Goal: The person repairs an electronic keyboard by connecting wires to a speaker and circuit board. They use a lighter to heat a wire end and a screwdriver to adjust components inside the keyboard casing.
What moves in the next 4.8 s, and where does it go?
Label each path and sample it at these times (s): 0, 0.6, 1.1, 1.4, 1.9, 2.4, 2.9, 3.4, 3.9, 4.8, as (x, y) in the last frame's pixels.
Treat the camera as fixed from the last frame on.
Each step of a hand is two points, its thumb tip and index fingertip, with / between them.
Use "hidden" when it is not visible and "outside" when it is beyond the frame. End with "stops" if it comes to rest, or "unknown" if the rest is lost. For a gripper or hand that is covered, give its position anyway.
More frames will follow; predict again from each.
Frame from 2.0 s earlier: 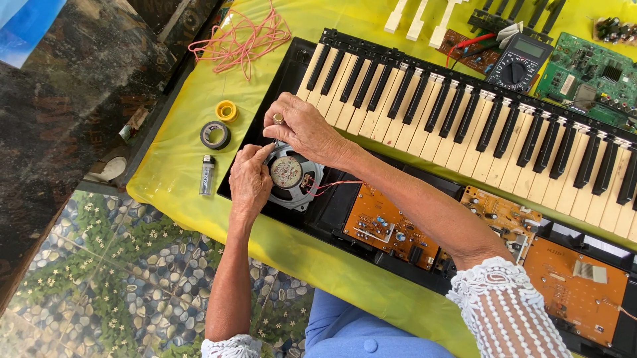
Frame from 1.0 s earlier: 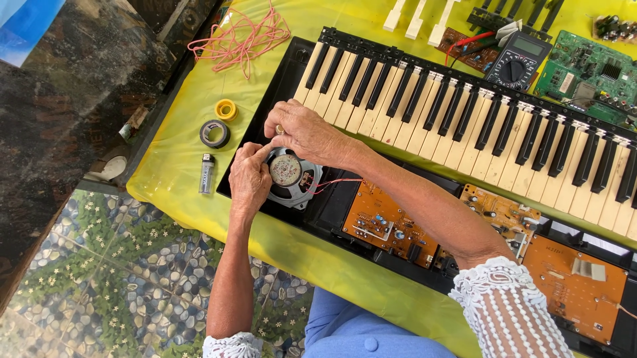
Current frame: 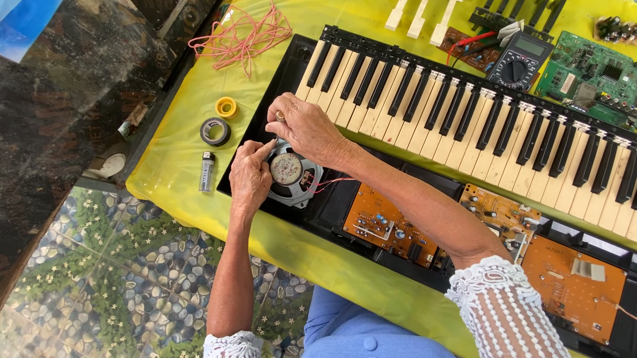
clear-handled tester screwdriver with brass cap: (280, 118) (275, 133) hidden hidden hidden hidden hidden hidden hidden (467, 94)
left hand: (263, 165)/(274, 144) (263, 165)/(276, 146) (263, 166)/(273, 152) (264, 166)/(273, 155) (263, 166)/(273, 151) (263, 166)/(275, 147) (261, 164)/(276, 143) (273, 134)/(265, 141) (280, 126)/(268, 125) (287, 180)/(282, 171)
right hand: (265, 126)/(272, 121) (261, 143)/(267, 132) (257, 137)/(249, 125) (250, 137)/(242, 124) (251, 132)/(237, 114) (250, 130)/(242, 111) (251, 125)/(250, 113) (251, 119)/(265, 111) (261, 119)/(266, 107) (449, 95)/(441, 95)

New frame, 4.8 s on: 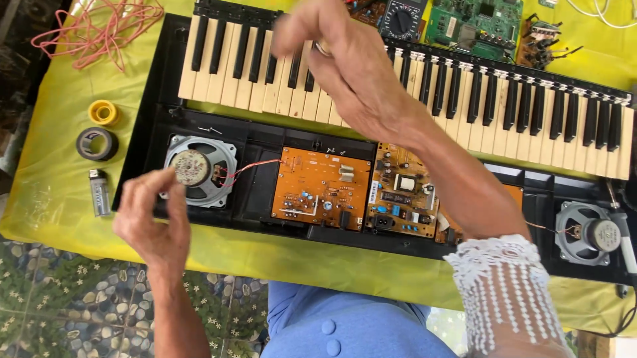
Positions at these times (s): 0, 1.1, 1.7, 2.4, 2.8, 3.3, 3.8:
clear-handled tester screwdriver with brass cap: (321, 48) (396, 137) (396, 139) (404, 136) (359, 145) (274, 160) (210, 150)
left hand: (180, 181)/(173, 172) (277, 202)/(277, 196) (276, 205)/(274, 199) (275, 201)/(273, 190) (261, 187)/(265, 180) (178, 213)/(187, 207) (159, 223)/(157, 212)
right hand: (306, 53)/(292, 54) (332, 139)/(340, 146) (329, 144)/(337, 147) (330, 131)/(334, 137) (264, 183)/(259, 184) (170, 211)/(186, 207) (149, 185)/(157, 193)

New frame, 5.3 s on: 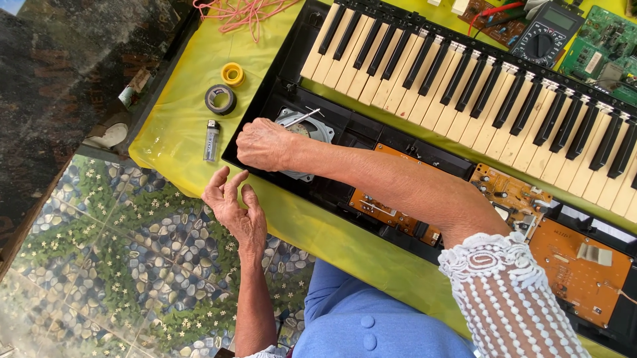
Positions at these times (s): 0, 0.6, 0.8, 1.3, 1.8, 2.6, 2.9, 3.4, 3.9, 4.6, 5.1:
clear-handled tester screwdriver with brass cap: (296, 120) (293, 120) (290, 118) (286, 118) (298, 112) (228, 137) (227, 139) hidden hidden hidden hidden
left hand: (243, 186)/(246, 174) (245, 185)/(246, 172) (245, 185)/(246, 173) (245, 185)/(247, 173) (252, 181)/(252, 168) (260, 170)/(254, 161) (260, 172)/(253, 161) (260, 172)/(253, 162) (262, 172)/(253, 164) (262, 174)/(255, 166) (262, 180)/(254, 176)
right hand: (252, 151)/(257, 154) (253, 153)/(258, 156) (251, 153)/(257, 157) (250, 155)/(258, 157) (238, 138)/(240, 134) (221, 147)/(211, 129) (222, 146)/(212, 133) (224, 145)/(214, 136) (226, 140)/(213, 136) (220, 137)/(209, 134) (220, 145)/(209, 144)

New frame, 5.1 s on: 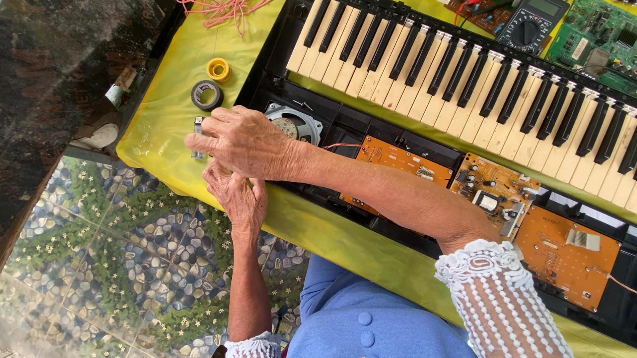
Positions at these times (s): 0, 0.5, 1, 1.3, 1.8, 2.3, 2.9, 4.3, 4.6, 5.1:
clear-handled tester screwdriver with brass cap: hidden hidden hidden hidden hidden (228, 149) (231, 153) (312, 202) (326, 206) (255, 209)
small silver screw: hidden hidden hidden hidden hidden hidden hidden (376, 176) (357, 206) hidden
left hand: (254, 178)/(245, 174) (256, 178)/(246, 177) (241, 147)/(234, 158) (250, 144)/(241, 146) (235, 147)/(228, 159) (245, 146)/(242, 142) (240, 151)/(245, 135) (338, 197)/(342, 184) (353, 202)/(360, 208) (285, 199)/(294, 191)
right hand: (207, 143)/(196, 142) (201, 146)/(199, 146) (208, 155)/(215, 140) (217, 158)/(218, 148) (210, 149)/(210, 148) (284, 160)/(287, 127) (426, 151)/(427, 153) (385, 173)/(377, 175) (361, 198)/(356, 206) (300, 194)/(297, 197)

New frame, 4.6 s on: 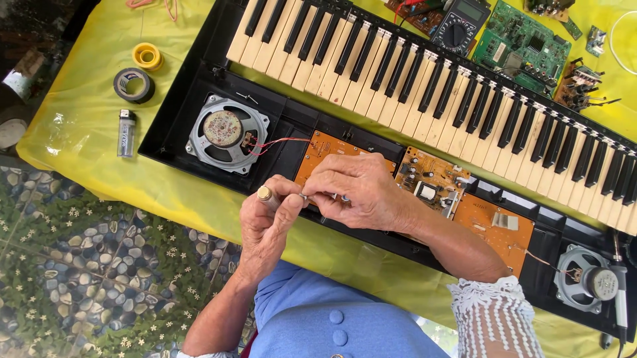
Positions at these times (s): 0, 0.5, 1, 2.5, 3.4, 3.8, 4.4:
clear-handled tester screwdriver with brass cap: (272, 198) (192, 205) (125, 227) (134, 218) (143, 213) stops
left hand: (300, 192)/(307, 198) (226, 193)/(237, 184) (161, 206)/(163, 199) (169, 200)/(173, 193) (177, 196)/(180, 189) stops
right hand: (308, 189)/(303, 196) (240, 185)/(237, 188) (225, 164)/(245, 165) (229, 159)/(244, 161) (225, 164)/(241, 166) (227, 163)/(240, 166) (235, 159)/(244, 163)

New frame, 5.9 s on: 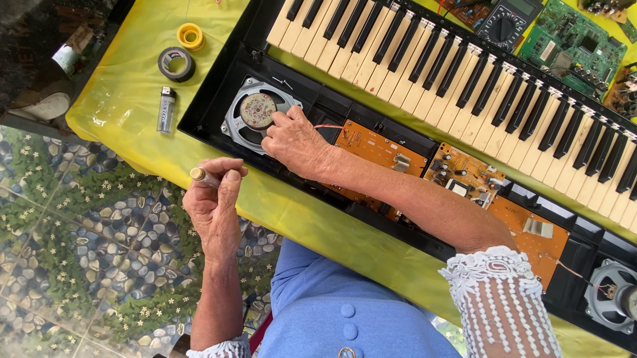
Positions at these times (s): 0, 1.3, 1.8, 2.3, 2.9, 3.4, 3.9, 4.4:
clear-handled tester screwdriver with brass cap: (208, 179) (298, 152) (316, 153) (307, 152) (304, 149) (300, 137) hidden hidden
left hand: (235, 167)/(239, 161) (297, 157)/(291, 136) (285, 162)/(274, 155) (282, 161)/(274, 158) (277, 161)/(276, 155) (276, 160)/(275, 155) (274, 161)/(273, 158) (273, 161)/(271, 163)
right hand: (268, 144)/(280, 150) (288, 165)/(279, 149) (305, 163)/(302, 149) (297, 159)/(292, 149) (294, 156)/(290, 145) (290, 143)/(288, 134) (272, 147)/(265, 134) (263, 149)/(261, 137)

